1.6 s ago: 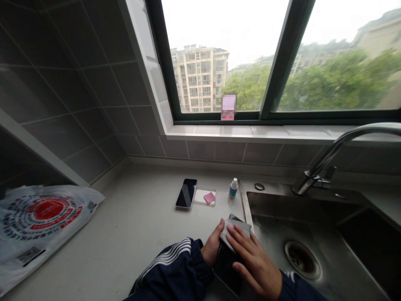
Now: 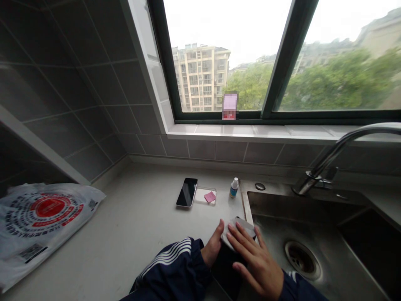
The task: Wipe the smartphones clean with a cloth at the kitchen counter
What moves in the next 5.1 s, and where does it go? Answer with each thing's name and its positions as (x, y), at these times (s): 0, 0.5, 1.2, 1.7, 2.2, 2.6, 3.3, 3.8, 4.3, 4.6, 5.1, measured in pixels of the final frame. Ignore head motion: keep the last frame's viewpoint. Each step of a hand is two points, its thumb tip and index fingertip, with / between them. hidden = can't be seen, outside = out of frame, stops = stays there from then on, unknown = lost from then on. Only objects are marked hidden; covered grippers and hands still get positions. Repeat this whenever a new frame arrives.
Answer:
large black smartphone: (231, 259) (231, 259) (234, 265) (238, 268) (239, 267) (239, 267) (241, 267) (236, 259) (235, 255) (234, 254) (233, 251)
white cleaning cloth: (238, 233) (237, 235) (239, 230) (244, 237) (246, 235) (243, 234) (245, 235) (250, 222) (253, 230) (255, 236) (258, 247)
left hand: (223, 219)/(245, 226) (224, 219)/(248, 229) (232, 227)/(255, 239) (231, 233)/(258, 253) (231, 231)/(260, 261) (234, 234)/(258, 253) (235, 234)/(261, 256) (226, 227)/(252, 230) (224, 225)/(236, 213) (228, 225)/(240, 217) (225, 222)/(235, 213)
right hand: (236, 261)/(229, 234) (235, 262)/(227, 236) (248, 244)/(240, 225) (251, 236)/(244, 232) (250, 234)/(244, 230) (249, 234)/(241, 233) (250, 233)/(247, 237) (256, 225)/(249, 222) (259, 224)/(243, 233) (261, 222)/(246, 228) (256, 226)/(246, 232)

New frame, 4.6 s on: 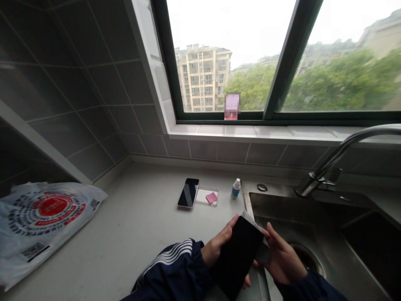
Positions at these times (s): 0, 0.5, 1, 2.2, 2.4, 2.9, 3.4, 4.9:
large black smartphone: (237, 256) (236, 253) (233, 249) stops
white cleaning cloth: (258, 238) (261, 249) (258, 226) (246, 231) (246, 232) (251, 238) (261, 235) (237, 233)
right hand: (264, 224)/(249, 230) (259, 228)/(249, 234) (259, 228)/(255, 221) (249, 242)/(248, 229) (248, 240)/(249, 224) (249, 241)/(252, 241) (255, 235)/(256, 237) (241, 259)/(232, 239)

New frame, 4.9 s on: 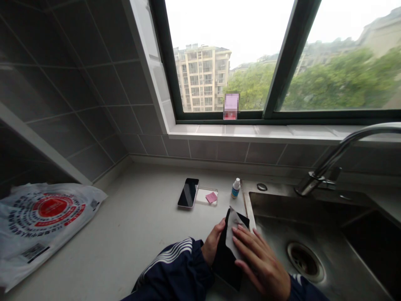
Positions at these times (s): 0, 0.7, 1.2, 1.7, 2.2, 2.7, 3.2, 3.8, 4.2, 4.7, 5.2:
large black smartphone: (231, 248) (232, 254) (232, 254) (233, 253) (232, 253) (232, 252) (232, 254) (233, 253) (233, 254) stops
white cleaning cloth: (237, 232) (239, 232) (239, 233) (231, 247) (237, 234) (233, 239) (238, 235) (228, 247) (233, 238) (231, 243) (239, 234)
left hand: (225, 220)/(238, 222) (227, 223)/(241, 220) (229, 224)/(241, 219) (225, 220)/(241, 232) (226, 220)/(242, 223) (225, 220)/(241, 228) (221, 217)/(241, 220) (220, 218)/(240, 229) (220, 217)/(243, 220) (222, 220)/(242, 230) (222, 220)/(243, 220)
right hand: (241, 259)/(232, 238) (245, 252)/(238, 229) (244, 252)/(238, 228) (234, 274)/(226, 244) (240, 258)/(234, 232) (239, 264)/(231, 238) (239, 258)/(233, 232) (235, 272)/(228, 239) (236, 265)/(231, 235) (234, 269)/(229, 238) (244, 251)/(239, 226)

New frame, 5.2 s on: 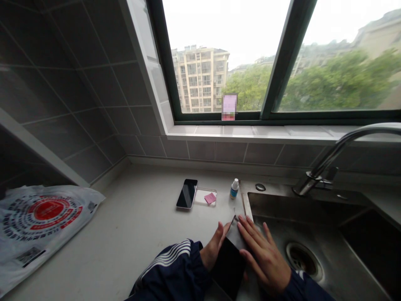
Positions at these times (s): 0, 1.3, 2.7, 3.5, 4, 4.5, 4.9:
large black smartphone: (232, 258) (231, 257) (226, 244) (225, 244) (226, 249) (226, 247) (227, 244)
white cleaning cloth: (237, 235) (236, 235) (234, 246) (234, 246) (240, 230) (236, 240) (230, 264)
left hand: (221, 221)/(242, 220) (222, 221)/(243, 220) (213, 211)/(237, 213) (214, 211)/(236, 212) (218, 216)/(241, 215) (217, 212)/(240, 213) (218, 213)/(241, 221)
right hand: (243, 252)/(238, 227) (244, 249)/(239, 225) (245, 264)/(233, 244) (248, 266)/(235, 243) (248, 253)/(243, 226) (244, 270)/(235, 240) (240, 294)/(228, 265)

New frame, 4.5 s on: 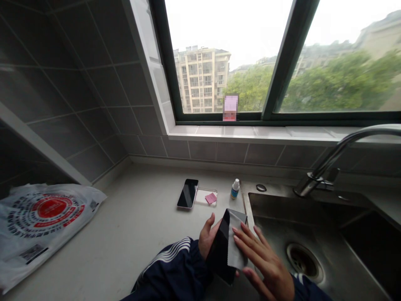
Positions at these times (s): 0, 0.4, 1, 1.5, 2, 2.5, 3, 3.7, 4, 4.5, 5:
large black smartphone: (226, 246) (227, 244) (232, 249) (228, 242) (230, 244) (234, 254) (234, 255) (233, 249) (233, 251) (230, 243) (232, 250)
white cleaning cloth: (237, 239) (231, 264) (238, 233) (223, 257) (223, 255) (236, 235) (238, 231) (228, 246) (237, 233) (240, 235) (242, 230)
left hand: (218, 212)/(241, 213) (219, 213)/(241, 220) (223, 219)/(242, 222) (214, 216)/(235, 234) (213, 219)/(241, 243) (222, 227)/(247, 229) (226, 228)/(248, 227) (219, 217)/(242, 227) (222, 220)/(244, 221) (222, 216)/(247, 225) (227, 222)/(250, 233)
right hand: (245, 270)/(235, 240) (240, 293)/(229, 264) (243, 254)/(236, 229) outside/(219, 257) (228, 300)/(219, 254) (238, 262)/(232, 233) (239, 260)/(236, 230) (237, 268)/(227, 243) (241, 253)/(236, 228) (250, 250)/(239, 233) (250, 245)/(244, 223)

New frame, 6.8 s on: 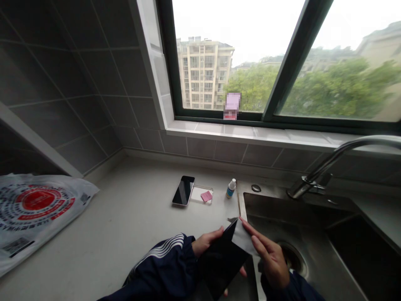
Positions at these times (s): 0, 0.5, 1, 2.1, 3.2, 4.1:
large black smartphone: (224, 258) (221, 246) hidden (222, 237) (227, 252) (228, 253)
white cleaning cloth: (243, 237) (246, 235) (233, 227) (238, 242) (249, 244) (245, 245)
left hand: (224, 226)/(249, 256) (217, 217)/(242, 242) unknown
right hand: (252, 238)/(243, 223) (254, 232)/(246, 221) (239, 250)/(236, 224) (249, 243)/(239, 223) (247, 233)/(243, 228) (246, 233)/(241, 228)

